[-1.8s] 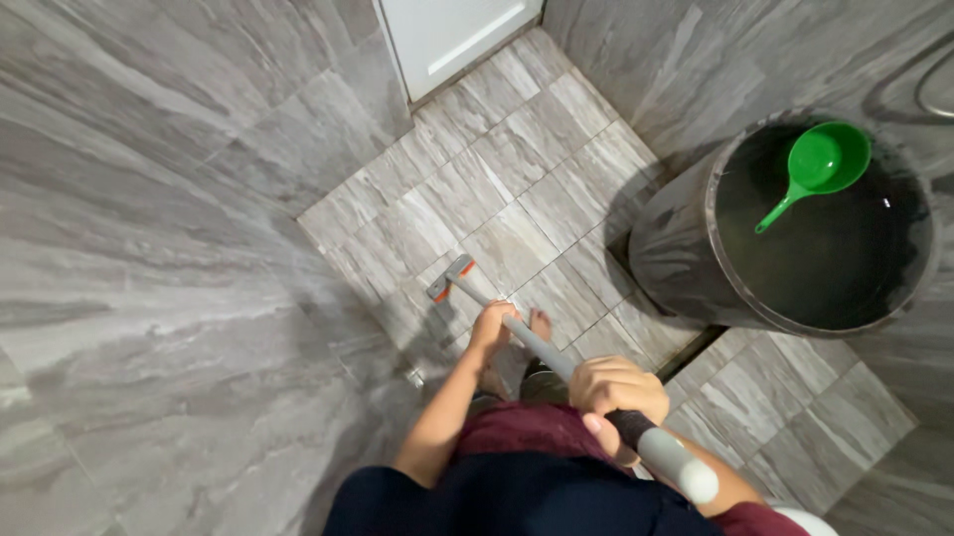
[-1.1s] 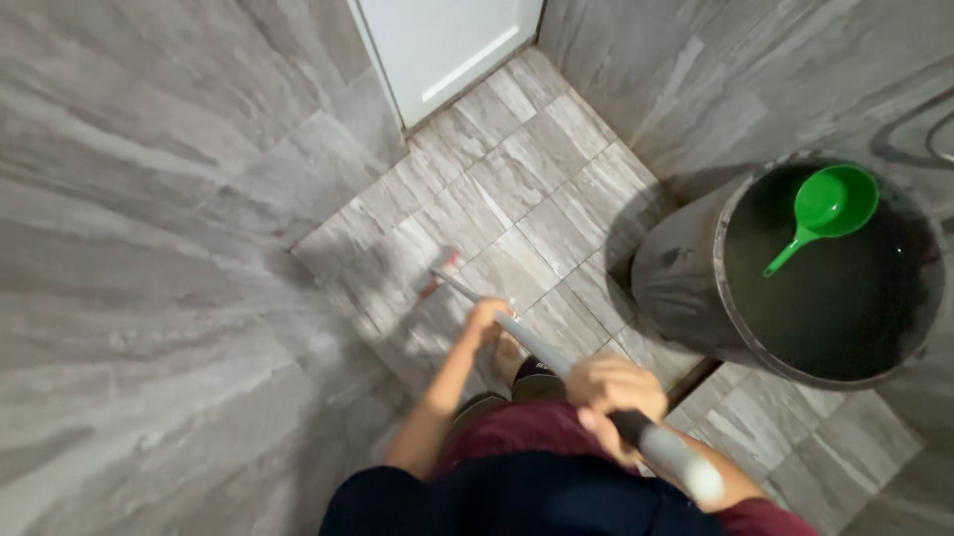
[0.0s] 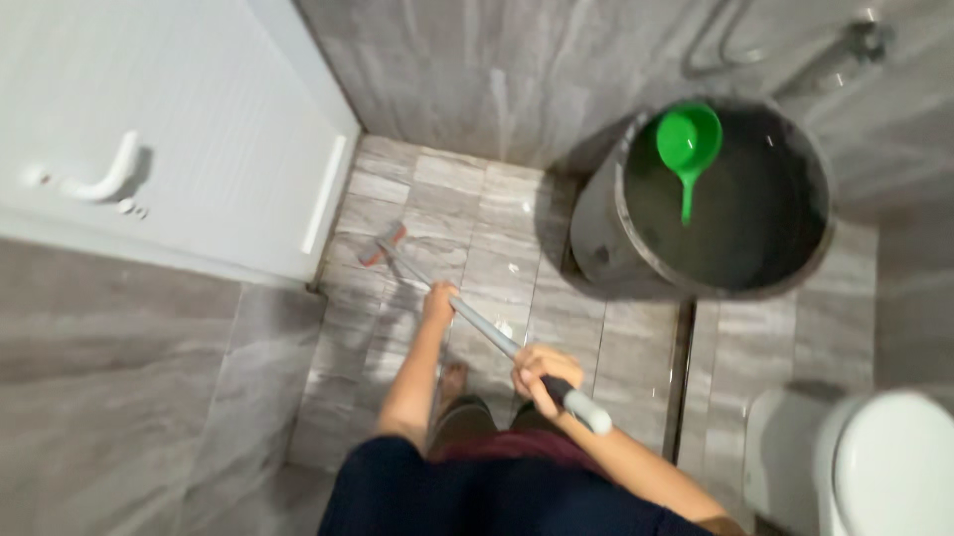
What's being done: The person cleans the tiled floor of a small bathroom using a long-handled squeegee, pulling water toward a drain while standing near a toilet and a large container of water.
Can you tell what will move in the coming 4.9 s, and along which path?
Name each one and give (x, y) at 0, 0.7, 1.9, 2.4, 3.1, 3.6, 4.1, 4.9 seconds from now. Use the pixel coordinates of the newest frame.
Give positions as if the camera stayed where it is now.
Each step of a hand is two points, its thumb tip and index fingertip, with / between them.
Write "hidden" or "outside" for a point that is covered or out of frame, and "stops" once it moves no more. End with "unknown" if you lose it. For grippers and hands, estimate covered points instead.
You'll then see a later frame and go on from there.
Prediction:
long-handled grey and orange floor squeegee: (468, 313) (511, 292) (634, 406) (627, 463) (589, 501) outside outside outside
left hand: (466, 293)/(464, 290) (494, 276)/(496, 266) (595, 360)/(601, 357) (601, 407)/(607, 409) (585, 444)/(589, 445) (524, 502)/(536, 502) (543, 471)/(556, 475) (565, 472)/(572, 470)
right hand: (524, 368)/(533, 381) (587, 357)/(590, 368) outside outside outside outside outside outside

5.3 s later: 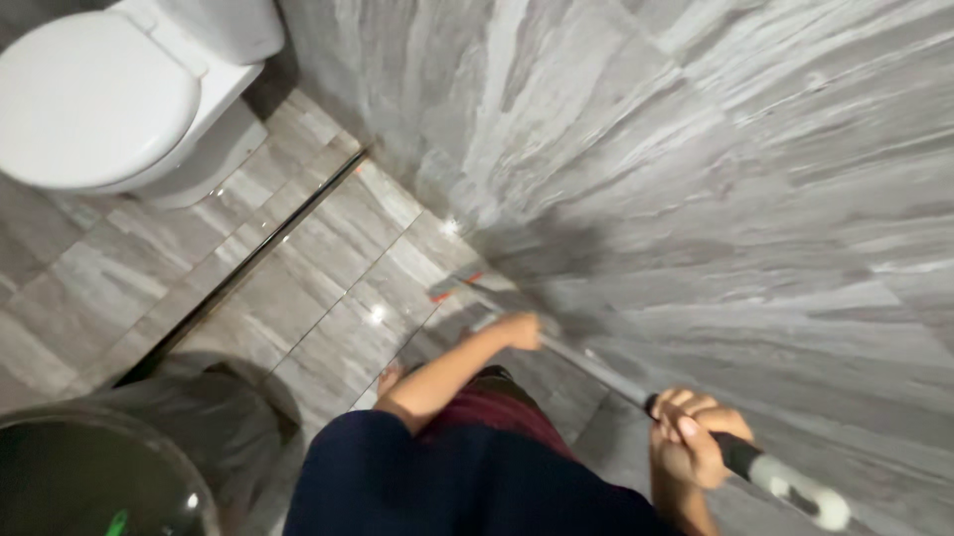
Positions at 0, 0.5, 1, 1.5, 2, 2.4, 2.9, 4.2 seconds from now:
long-handled grey and orange floor squeegee: (558, 345) (538, 320) (514, 388) (548, 454) (439, 396) (514, 467) (513, 421) (609, 491)
left hand: (541, 346)/(540, 334) (519, 310)/(522, 296) (480, 365)/(485, 356) (506, 417)/(511, 402) (424, 359)/(422, 355) (469, 426)/(474, 416) (488, 387)/(485, 381) (560, 448)/(564, 427)
right hand: (691, 425)/(694, 433) (665, 410)/(666, 420) (628, 493)/(627, 500) outside outside outside outside outside

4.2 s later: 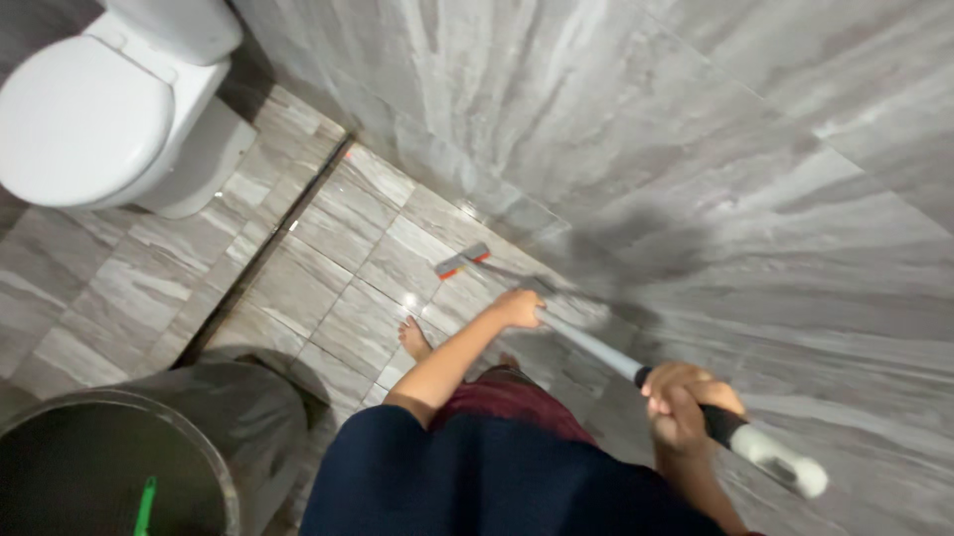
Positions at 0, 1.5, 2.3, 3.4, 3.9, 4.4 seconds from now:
long-handled grey and orange floor squeegee: (558, 323) (385, 247) (393, 251) (440, 308) (348, 254) (389, 221)
left hand: (539, 327)/(541, 310) (402, 270)/(412, 264) (408, 260)/(413, 249) (447, 329)/(449, 325) (364, 266)/(364, 263) (413, 251)/(414, 249)
right hand: (678, 388)/(681, 403) (392, 257)/(395, 268) (434, 286)/(434, 293) (454, 337)/(463, 345) (394, 284)/(392, 291) (417, 234)/(422, 239)

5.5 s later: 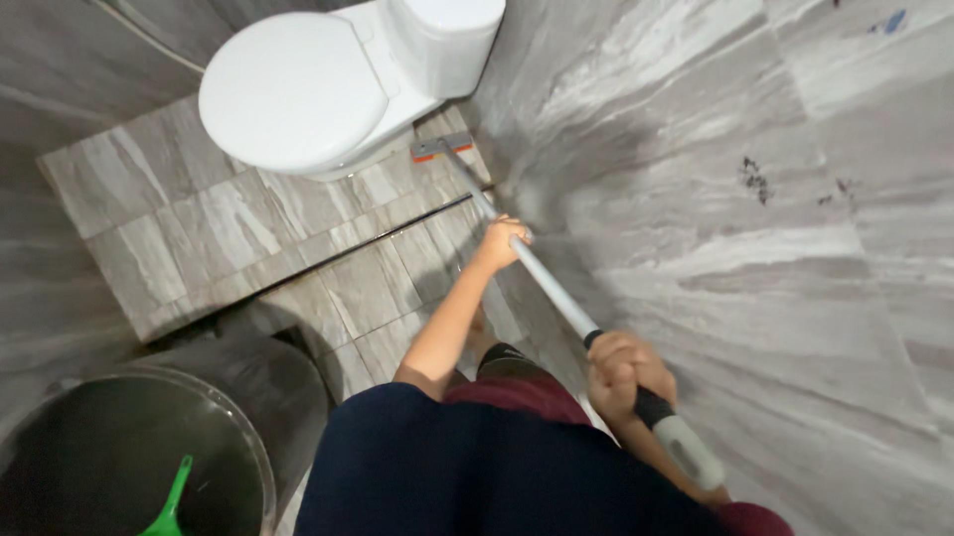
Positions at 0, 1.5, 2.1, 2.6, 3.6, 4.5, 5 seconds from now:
long-handled grey and orange floor squeegee: (528, 261) (257, 253) (163, 233) (147, 209) (101, 212) (157, 192) (116, 215)
left hand: (530, 245)/(526, 245) (296, 236)/(292, 242) (232, 222)/(230, 227) (239, 215)/(234, 214) (177, 212)/(176, 211) (237, 212)/(232, 207) (202, 211)/(200, 217)
right hand: (628, 369)/(635, 375) (272, 294)/(283, 298) (132, 284)/(142, 285) (44, 230)/(58, 220) (63, 227)/(81, 225) (56, 136)/(64, 131) (49, 227)/(58, 227)

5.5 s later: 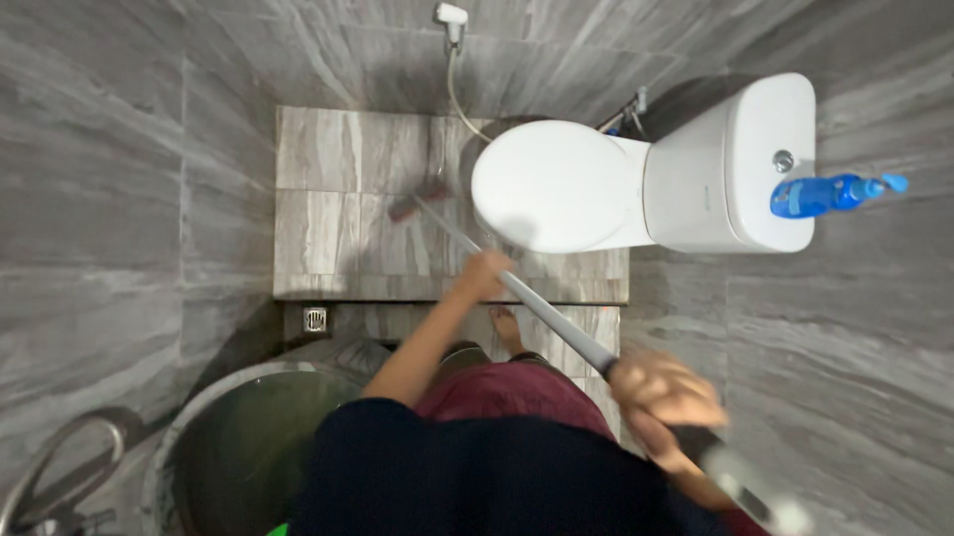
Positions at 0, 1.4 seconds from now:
long-handled grey and orange floor squeegee: (519, 289) (449, 246)
left hand: (512, 286)/(507, 276) (456, 238)/(450, 234)
right hand: (631, 419)/(646, 423) (514, 342)/(527, 346)

